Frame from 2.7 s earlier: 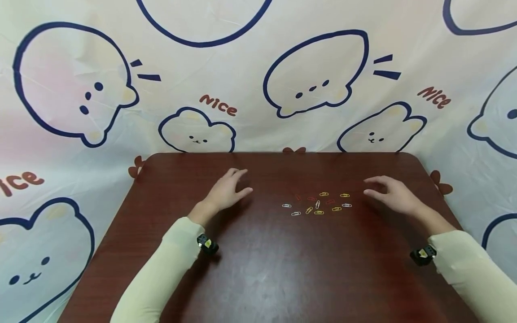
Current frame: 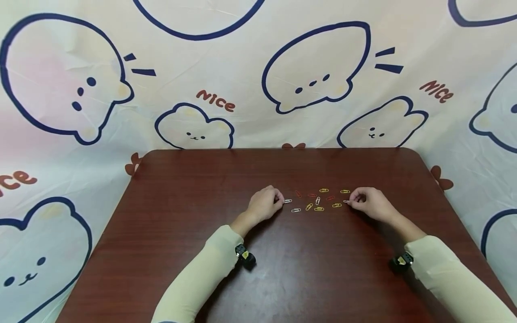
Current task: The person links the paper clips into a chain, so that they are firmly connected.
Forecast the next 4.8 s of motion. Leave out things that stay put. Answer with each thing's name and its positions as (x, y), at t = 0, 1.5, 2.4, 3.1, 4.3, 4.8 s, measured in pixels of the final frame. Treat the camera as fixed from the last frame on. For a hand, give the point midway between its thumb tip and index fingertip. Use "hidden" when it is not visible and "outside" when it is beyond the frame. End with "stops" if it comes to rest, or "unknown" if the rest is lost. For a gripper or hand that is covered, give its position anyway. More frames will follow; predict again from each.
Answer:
white paper clip: (288, 201) (296, 185) (297, 185) (296, 182) (298, 187) (291, 187)
white paper clip: (347, 202) (313, 184) (301, 184) (304, 181) (301, 184) (296, 181)
left hand: (278, 203) (285, 185) (289, 185) (285, 184) (290, 184) (284, 183)
right hand: (345, 203) (312, 185) (299, 185) (304, 182) (299, 184) (305, 177)

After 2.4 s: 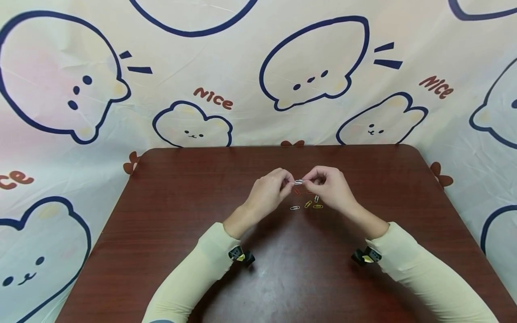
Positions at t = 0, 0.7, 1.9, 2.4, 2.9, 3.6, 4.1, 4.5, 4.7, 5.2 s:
white paper clip: (296, 183) (295, 180) (296, 185) (289, 184) (282, 184) stops
white paper clip: (300, 181) (303, 179) (299, 181) (294, 179) (287, 180) stops
left hand: (287, 183) (283, 182) (289, 182) (282, 181) (275, 182) stops
right hand: (298, 182) (303, 179) (297, 181) (304, 174) (332, 172) (342, 187) (342, 187) (344, 186) (346, 186) (342, 181)

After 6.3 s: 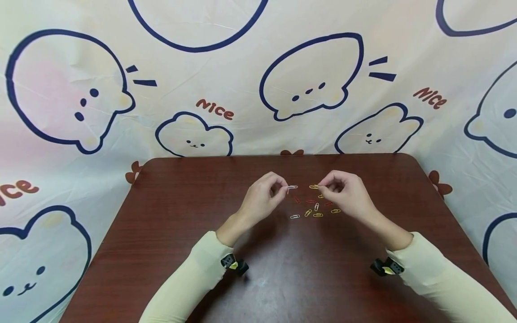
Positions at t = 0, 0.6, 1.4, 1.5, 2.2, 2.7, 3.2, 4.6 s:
white paper clip: (288, 191) (292, 192) (293, 192) (292, 192) (292, 193) (297, 195) (295, 199) (287, 194)
yellow paper clip: (314, 187) (299, 186) (300, 186) (301, 185) (302, 186) (298, 187) (297, 189) (291, 184)
right hand: (315, 189) (299, 188) (300, 188) (301, 188) (301, 187) (298, 189) (297, 191) (336, 205)

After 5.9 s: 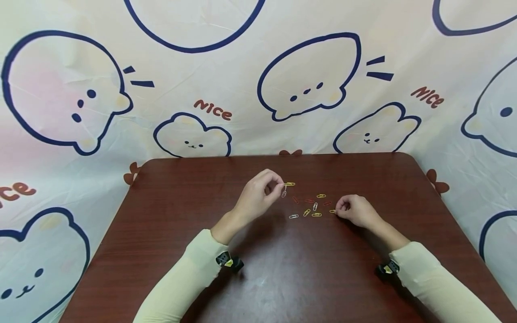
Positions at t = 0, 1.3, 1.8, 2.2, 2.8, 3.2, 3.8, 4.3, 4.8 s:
white paper clip: (284, 194) (287, 192) (290, 193) (292, 194) (294, 194) (291, 194) (293, 195) (295, 199) (289, 200)
white paper clip: (285, 188) (286, 187) (290, 187) (293, 188) (294, 188) (291, 189) (292, 190) (297, 194) (293, 194)
yellow paper clip: (333, 212) (332, 189) (321, 185) (309, 183) (300, 182) (303, 182) (303, 181) (304, 182) (298, 183)
left hand: (277, 186) (277, 185) (282, 184) (285, 184) (286, 186) (284, 185) (285, 188) (288, 185) (287, 185)
right hand: (332, 212) (330, 191) (319, 187) (308, 185) (298, 183) (303, 182) (303, 181) (302, 182) (297, 183)

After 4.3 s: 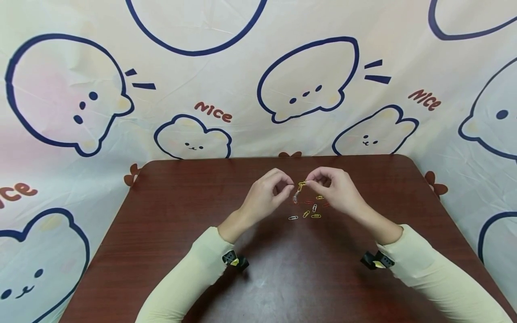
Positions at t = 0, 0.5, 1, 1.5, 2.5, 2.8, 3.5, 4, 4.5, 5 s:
white paper clip: (295, 200) (288, 201) (282, 202) (277, 201) (278, 199) (281, 201) (284, 199) stops
white paper clip: (296, 195) (292, 196) (286, 196) (279, 196) (279, 194) (281, 195) stops
yellow paper clip: (300, 188) (295, 189) (288, 190) (283, 189) stops
yellow paper clip: (303, 183) (297, 184) (293, 185) (288, 185) stops
red paper clip: (327, 205) (327, 205) (327, 205) (327, 205) (327, 205) (327, 205) (325, 206) (327, 202) (333, 190) (332, 186)
left hand: (287, 186) (287, 186) (281, 186) (275, 186) stops
right hand: (302, 183) (296, 184) (300, 182) (318, 182) (327, 202) (325, 205) (323, 206) (326, 203) (332, 191) (332, 187)

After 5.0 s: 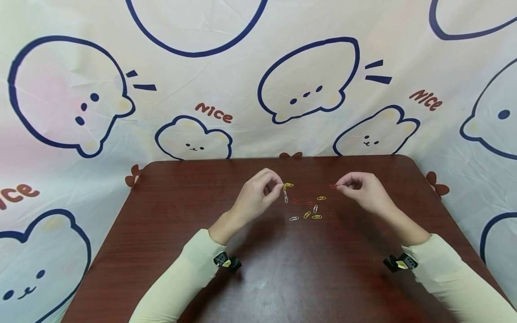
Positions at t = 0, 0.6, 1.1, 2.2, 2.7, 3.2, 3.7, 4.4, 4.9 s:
yellow paper clip: (284, 189) (287, 190) (290, 190) (288, 189) (289, 189) (298, 195) (295, 196) (292, 195) (283, 197)
red paper clip: (333, 187) (320, 184) (304, 184) (300, 185) (302, 184) (301, 185) (300, 185) (296, 185) (287, 187)
left hand: (276, 186) (279, 186) (282, 187) (282, 187) (281, 187) (283, 190) (289, 188) (282, 187) (274, 188)
right hand: (332, 188) (319, 185) (304, 185) (299, 186) (301, 184) (300, 185) (298, 185) (297, 182) (316, 179)

